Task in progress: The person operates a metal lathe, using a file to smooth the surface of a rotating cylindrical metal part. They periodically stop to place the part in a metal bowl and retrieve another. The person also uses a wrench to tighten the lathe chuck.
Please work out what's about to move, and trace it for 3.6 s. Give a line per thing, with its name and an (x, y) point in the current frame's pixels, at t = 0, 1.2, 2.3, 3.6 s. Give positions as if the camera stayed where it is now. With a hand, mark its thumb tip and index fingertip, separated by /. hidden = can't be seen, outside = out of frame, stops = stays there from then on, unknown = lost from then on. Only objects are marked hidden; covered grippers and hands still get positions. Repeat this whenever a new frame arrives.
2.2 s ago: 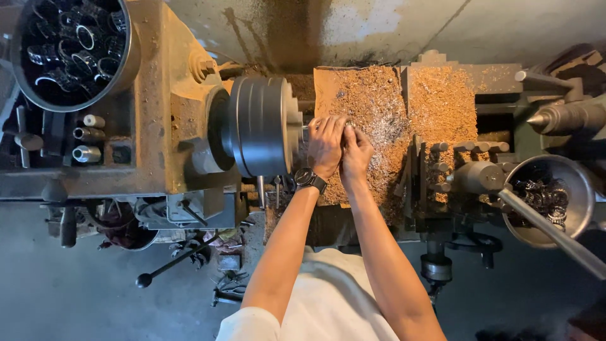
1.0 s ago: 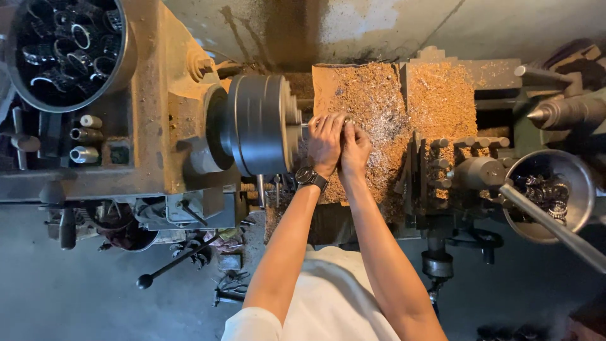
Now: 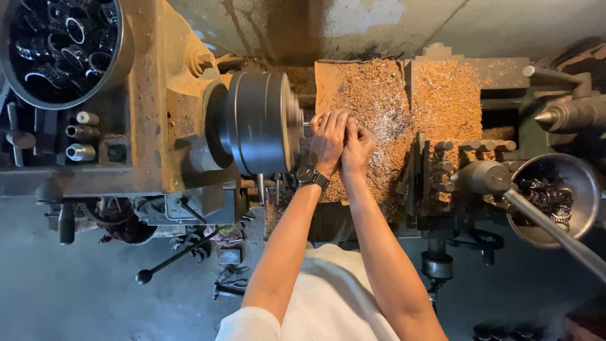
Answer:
left hand: (345, 124)/(346, 110) (345, 123)/(349, 111) (344, 124)/(346, 108) (356, 206)/(358, 193)
right hand: (351, 119)/(344, 123) (351, 122)/(346, 121) (353, 118)/(344, 129) (369, 204)/(385, 188)

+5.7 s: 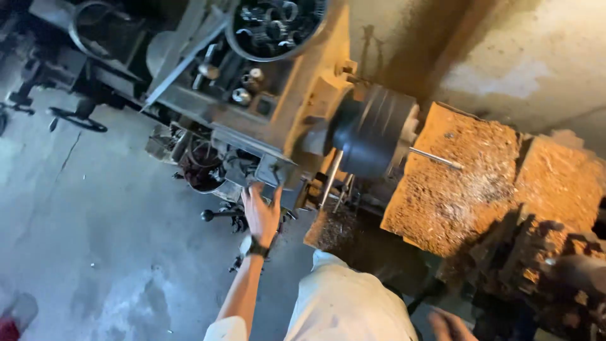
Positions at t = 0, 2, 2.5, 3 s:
left hand: (283, 189)/(266, 187) (290, 301)/(287, 301) outside outside

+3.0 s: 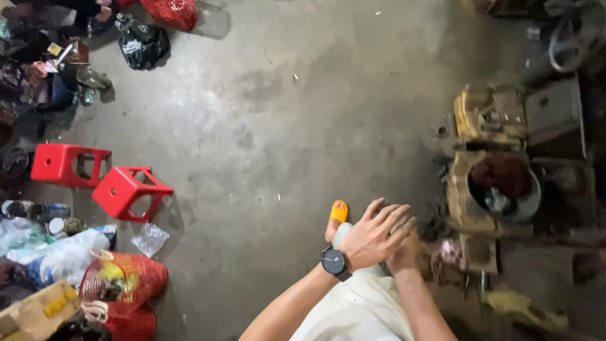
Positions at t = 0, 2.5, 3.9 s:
left hand: (396, 241)/(413, 218) outside outside
right hand: (388, 227)/(392, 213) outside outside

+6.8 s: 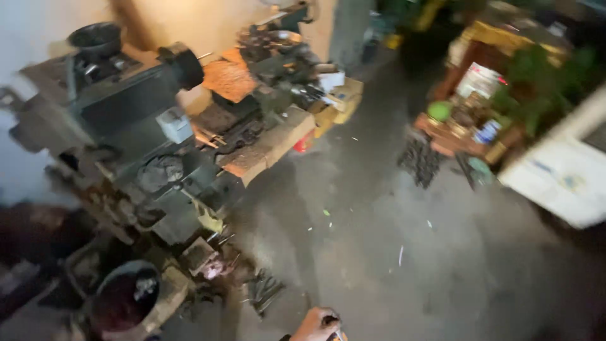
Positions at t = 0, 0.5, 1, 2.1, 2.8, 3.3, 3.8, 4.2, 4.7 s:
small steel wrench: hidden hidden (318, 110) (224, 58) (227, 65) (228, 66) (226, 56) stops

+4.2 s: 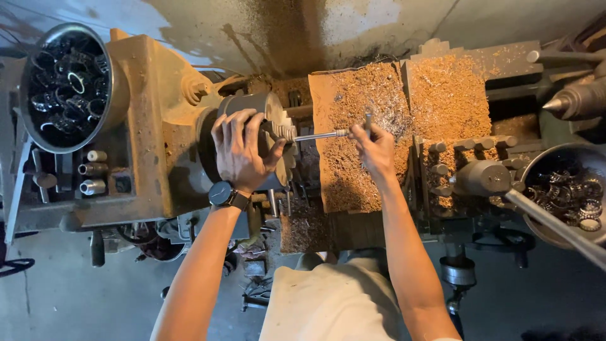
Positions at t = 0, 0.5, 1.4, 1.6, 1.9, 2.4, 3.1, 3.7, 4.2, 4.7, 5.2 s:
small steel wrench: (368, 124) (361, 128) (361, 129) (360, 129) (355, 127) (360, 125) (356, 149) (374, 158) (357, 206) (341, 230) (347, 252)
worn small sanding sleeve: (341, 133) (341, 133) (341, 133) (341, 133) (341, 133) (341, 133) (344, 134) hidden hidden (294, 256) (277, 242)
left hand: (284, 138)/(260, 115) (284, 138)/(263, 115) (284, 138)/(261, 113) (284, 137)/(261, 112) (284, 136)/(261, 112) (281, 136)/(257, 111) (281, 136)/(256, 111) (280, 138)/(257, 113) (272, 162)/(264, 151) (303, 255)/(302, 247) (285, 242)/(283, 240)
right hand: (353, 131)/(351, 133) (348, 132)/(346, 135) (347, 134)/(347, 125) (345, 135)/(342, 132) (343, 135)/(341, 129) (346, 133)/(344, 135) (349, 130)/(347, 141) (367, 145)/(362, 140) (354, 184)/(347, 198) (336, 238)/(336, 243) (345, 265)/(341, 259)

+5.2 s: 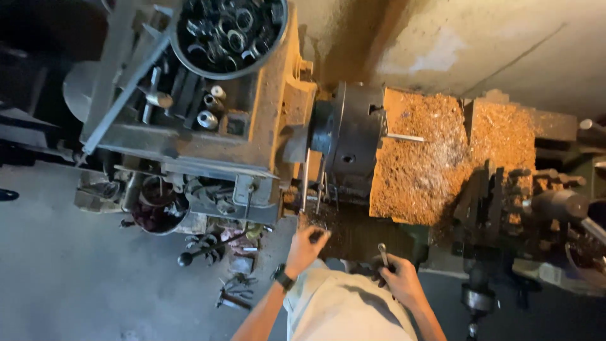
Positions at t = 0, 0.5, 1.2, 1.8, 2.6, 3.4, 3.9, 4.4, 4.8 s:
small steel wrench: (384, 258) (399, 269) (392, 238) (385, 249) (402, 227) (430, 175) (424, 165) (427, 173) (434, 171)
beige cylindrical sanding sleeve: (218, 93) (218, 93) (218, 93) (273, 140) (354, 210) (437, 147) (423, 142) stops
worn small sanding sleeve: (324, 231) (360, 215) hidden hidden hidden hidden hidden hidden hidden
left hand: (327, 234)/(323, 233) (363, 216)/(356, 215) (213, 162)/(212, 160) (233, 96)/(207, 89) (339, 214)/(345, 199) (380, 121)/(374, 98) (388, 124)/(378, 102) (388, 124)/(376, 101) (426, 144)/(434, 130)
right hand: (381, 270)/(376, 264) (390, 275)/(396, 279) (388, 247)/(387, 243) (382, 254)/(380, 252) (390, 231)/(389, 237) (440, 147)/(432, 148) (425, 143)/(418, 145) (429, 159)/(428, 153) (435, 154)/(431, 152)

